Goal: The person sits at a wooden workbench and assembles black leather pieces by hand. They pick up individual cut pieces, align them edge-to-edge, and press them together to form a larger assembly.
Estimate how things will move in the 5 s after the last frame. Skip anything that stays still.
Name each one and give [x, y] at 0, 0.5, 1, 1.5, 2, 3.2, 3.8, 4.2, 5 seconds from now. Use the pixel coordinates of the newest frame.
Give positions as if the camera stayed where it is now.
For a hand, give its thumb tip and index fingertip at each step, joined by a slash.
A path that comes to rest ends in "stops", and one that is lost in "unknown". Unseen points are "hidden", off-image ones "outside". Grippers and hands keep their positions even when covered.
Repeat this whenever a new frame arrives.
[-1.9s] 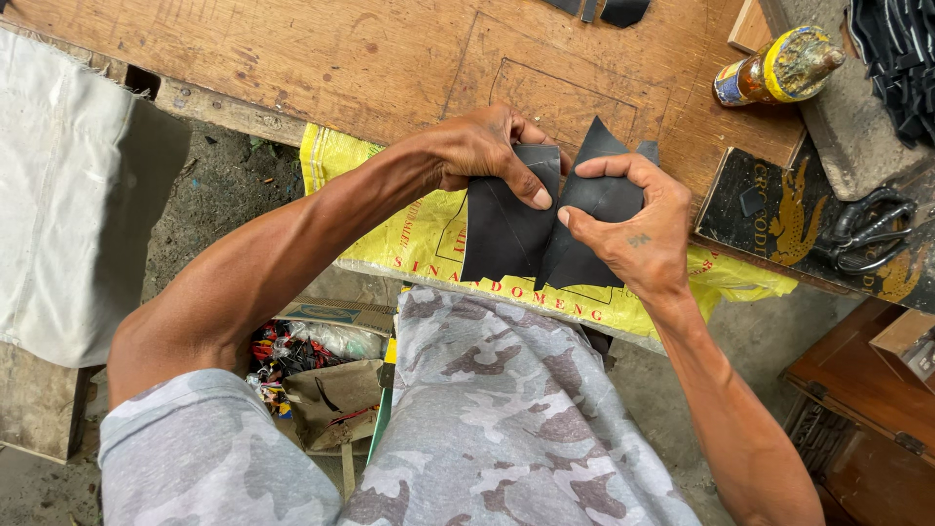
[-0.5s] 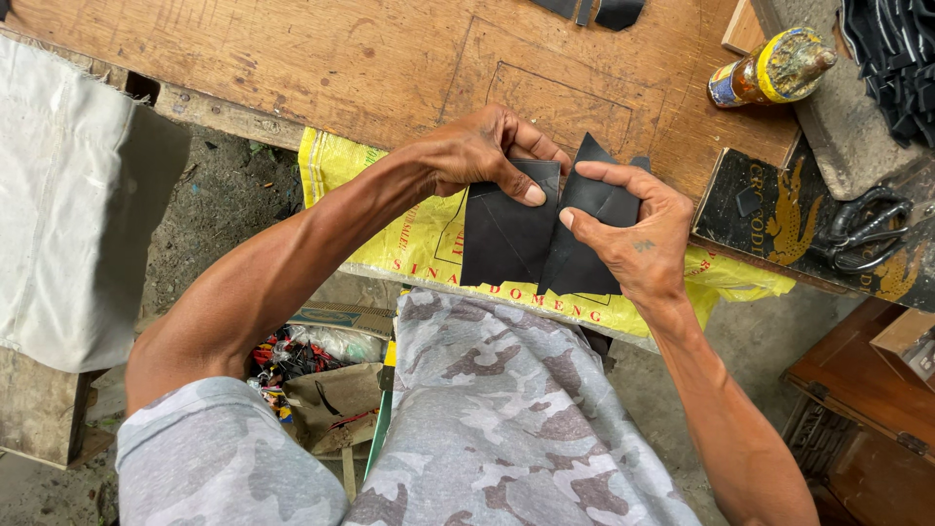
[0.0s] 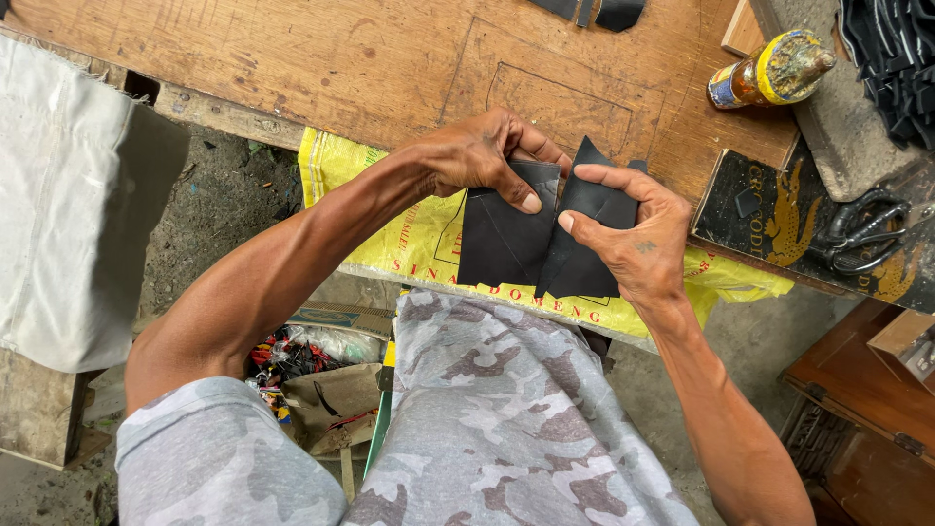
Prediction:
left hand: [528, 214]/[567, 172] [531, 213]/[562, 172] [533, 211]/[561, 173] [537, 203]/[566, 160] [541, 202]/[559, 157] [543, 197]/[560, 154] [539, 201]/[553, 164] stops
right hand: [561, 220]/[579, 176] [565, 216]/[577, 179] [554, 223]/[574, 177] [574, 203]/[587, 169] [569, 205]/[584, 171] [567, 204]/[582, 178] [567, 205]/[582, 182] [571, 200]/[583, 181] [561, 208]/[584, 191]

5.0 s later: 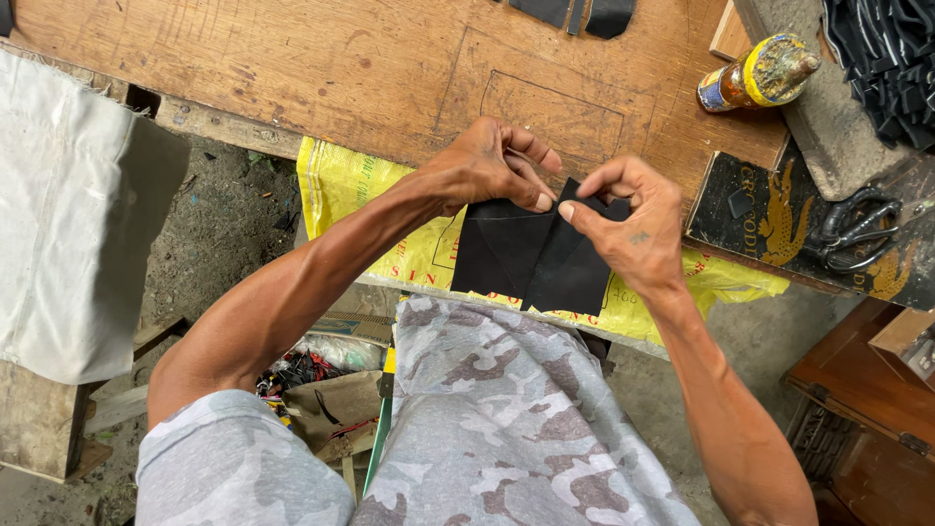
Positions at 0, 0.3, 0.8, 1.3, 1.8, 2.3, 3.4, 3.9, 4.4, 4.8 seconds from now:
black leather patchwork panel: [541, 253] [539, 250] [543, 255] [561, 245] [565, 227] [557, 120] [557, 88] [548, 86] [550, 106] [547, 103]
left hand: [538, 204]/[551, 167] [536, 209]/[556, 177] [535, 211]/[560, 179] [549, 220]/[561, 168] [569, 189]/[566, 113] [527, 125]/[503, 26] [524, 145]/[514, 51] [505, 157]/[498, 65] [370, 89]/[373, 54] outside
right hand: [562, 208]/[585, 190] [569, 214]/[589, 166] [570, 218]/[592, 162] [589, 202]/[623, 145] [578, 191]/[614, 148] [566, 154]/[578, 107] [551, 143]/[549, 69] [533, 155]/[540, 89] [556, 156]/[565, 98] [551, 152]/[559, 96]

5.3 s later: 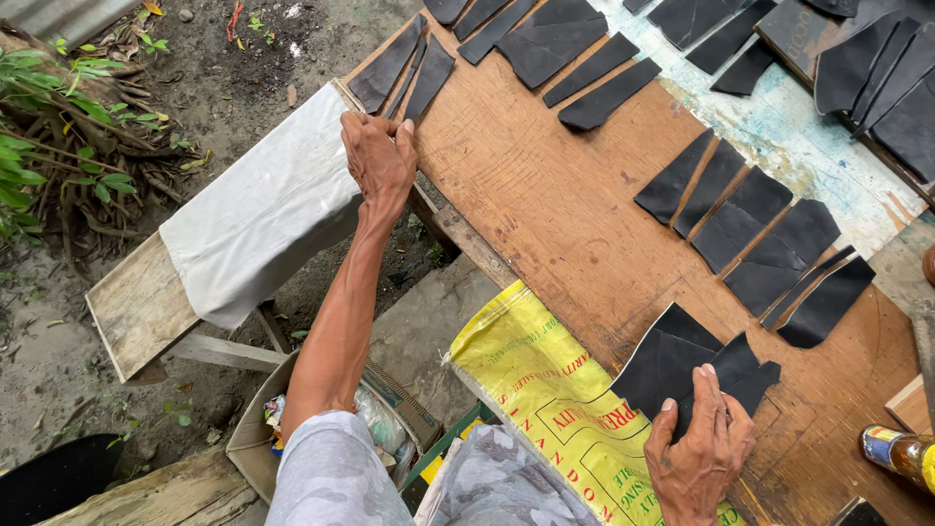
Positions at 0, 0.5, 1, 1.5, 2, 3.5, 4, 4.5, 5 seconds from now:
black leather patchwork panel: [692, 373] [703, 375] [707, 361] [737, 397] [694, 409] stops
tapered black leather piece: [430, 77] [492, 151] [568, 200] [651, 313] [626, 344] stops
left hand: [413, 125]/[400, 139] [465, 181]/[443, 194] [535, 267]/[541, 237] [610, 368]/[623, 340] [589, 407]/[607, 357] [589, 413]/[615, 364] [589, 416]/[614, 366] [591, 416]/[614, 365] [600, 409]/[610, 364]
right hand: [672, 405]/[704, 371] [681, 395]/[724, 367] [725, 421]/[805, 407] [725, 484]/[731, 466] [647, 442]/[634, 439] [615, 425]/[614, 419] stops

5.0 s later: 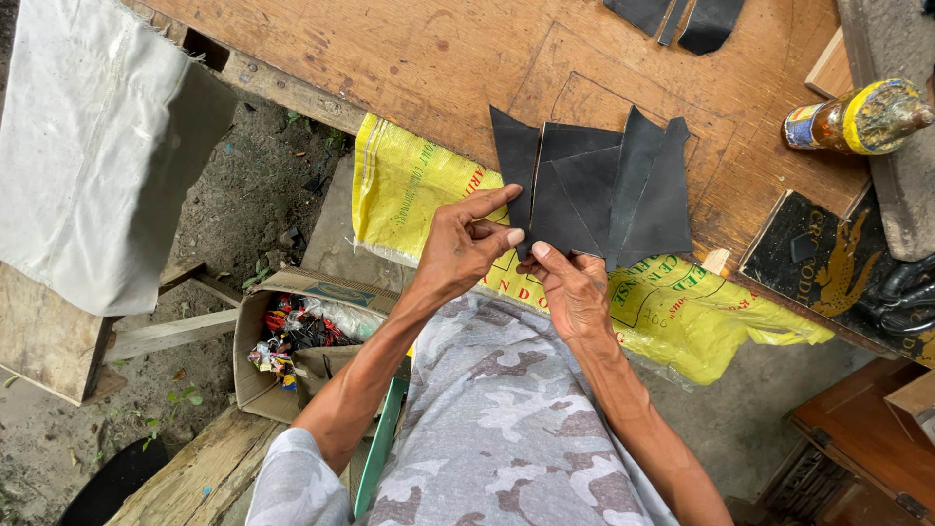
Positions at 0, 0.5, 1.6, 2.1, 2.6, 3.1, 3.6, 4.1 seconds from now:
black leather patchwork panel: [611, 191] [612, 192] [607, 196] [597, 203] [628, 219] [637, 201] [641, 210] [638, 212]
tapered black leather piece: [516, 162] [509, 162] [512, 159] [519, 166] [566, 139] [563, 111] [575, 121] [579, 127]
left hand: [519, 239]/[515, 187] [518, 236]/[508, 187] [528, 226]/[513, 186] [526, 243]/[526, 178] [547, 235]/[564, 160] [558, 199]/[567, 132] [556, 195]/[571, 138] [555, 202]/[573, 147]
right hand: [541, 248]/[537, 238] [540, 246]/[541, 234] [535, 249]/[537, 234] [591, 214]/[642, 140] [606, 203]/[608, 175] [601, 172]/[609, 125] [602, 180]/[618, 124] [597, 181]/[621, 120]

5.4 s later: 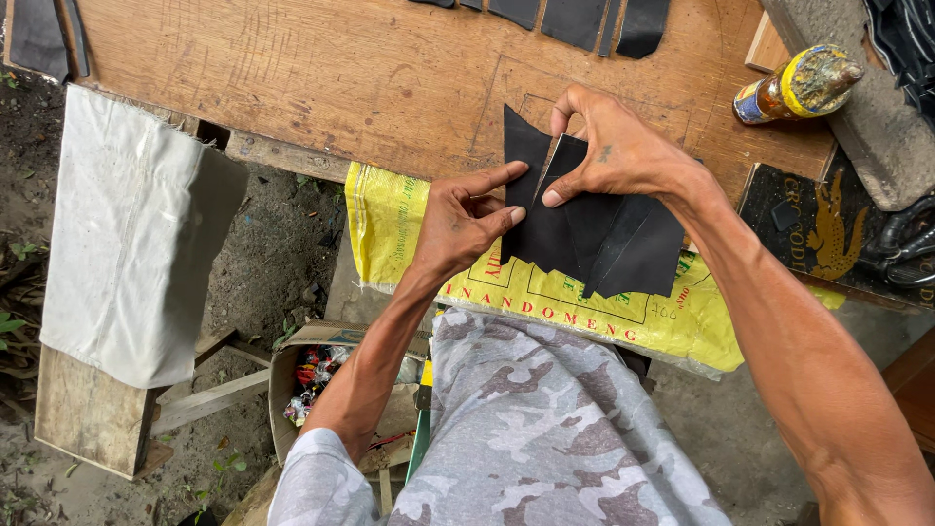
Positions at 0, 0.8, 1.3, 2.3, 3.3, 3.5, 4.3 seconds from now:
tapered black leather piece: [523, 156] [523, 166] [521, 171] [521, 173] [522, 176] [522, 176] [511, 181]
left hand: [521, 215]/[520, 166] [524, 221]/[523, 145] [527, 211]/[520, 150] [529, 207]/[519, 153] [528, 194]/[519, 147] [528, 194]/[521, 149] [530, 196]/[523, 136]

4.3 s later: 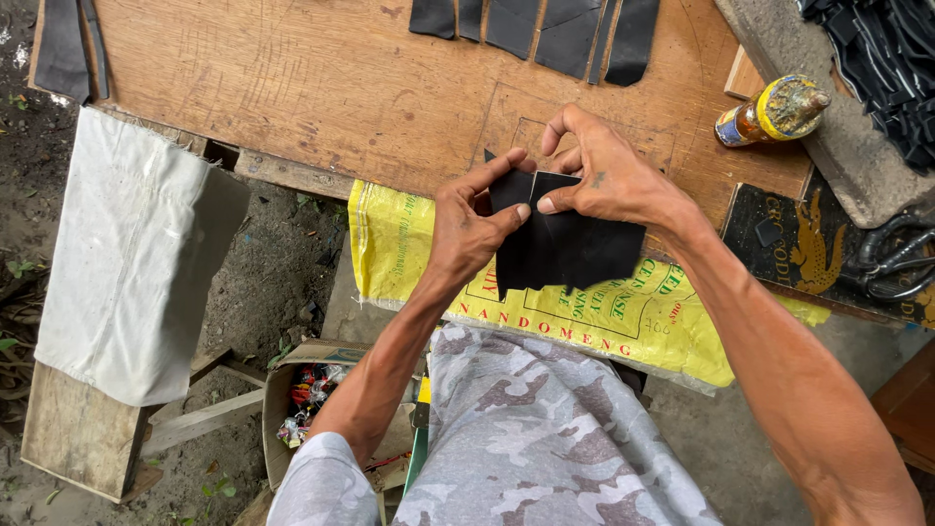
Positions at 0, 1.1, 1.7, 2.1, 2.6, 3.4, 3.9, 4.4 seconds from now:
black leather patchwork panel: [576, 237] [574, 234] [568, 232] [568, 227] [561, 230] [561, 229] [586, 136] [587, 122]
tapered black leather piece: [510, 196] [507, 196] [505, 197] [503, 198] [499, 203] [499, 203] [509, 107] [511, 98]
left hand: [528, 210]/[521, 154] [521, 203]/[518, 157] [519, 194]/[513, 155] [515, 191]/[511, 152] [511, 184]/[505, 158] [520, 188]/[512, 168] [500, 140]/[477, 46] [497, 167]/[504, 101]
right hand: [545, 206]/[553, 151] [542, 202]/[551, 145] [539, 197]/[551, 141] [542, 188]/[553, 139] [537, 185]/[561, 134] [533, 187]/[559, 139] [550, 141]/[549, 111] [537, 137]/[536, 85]

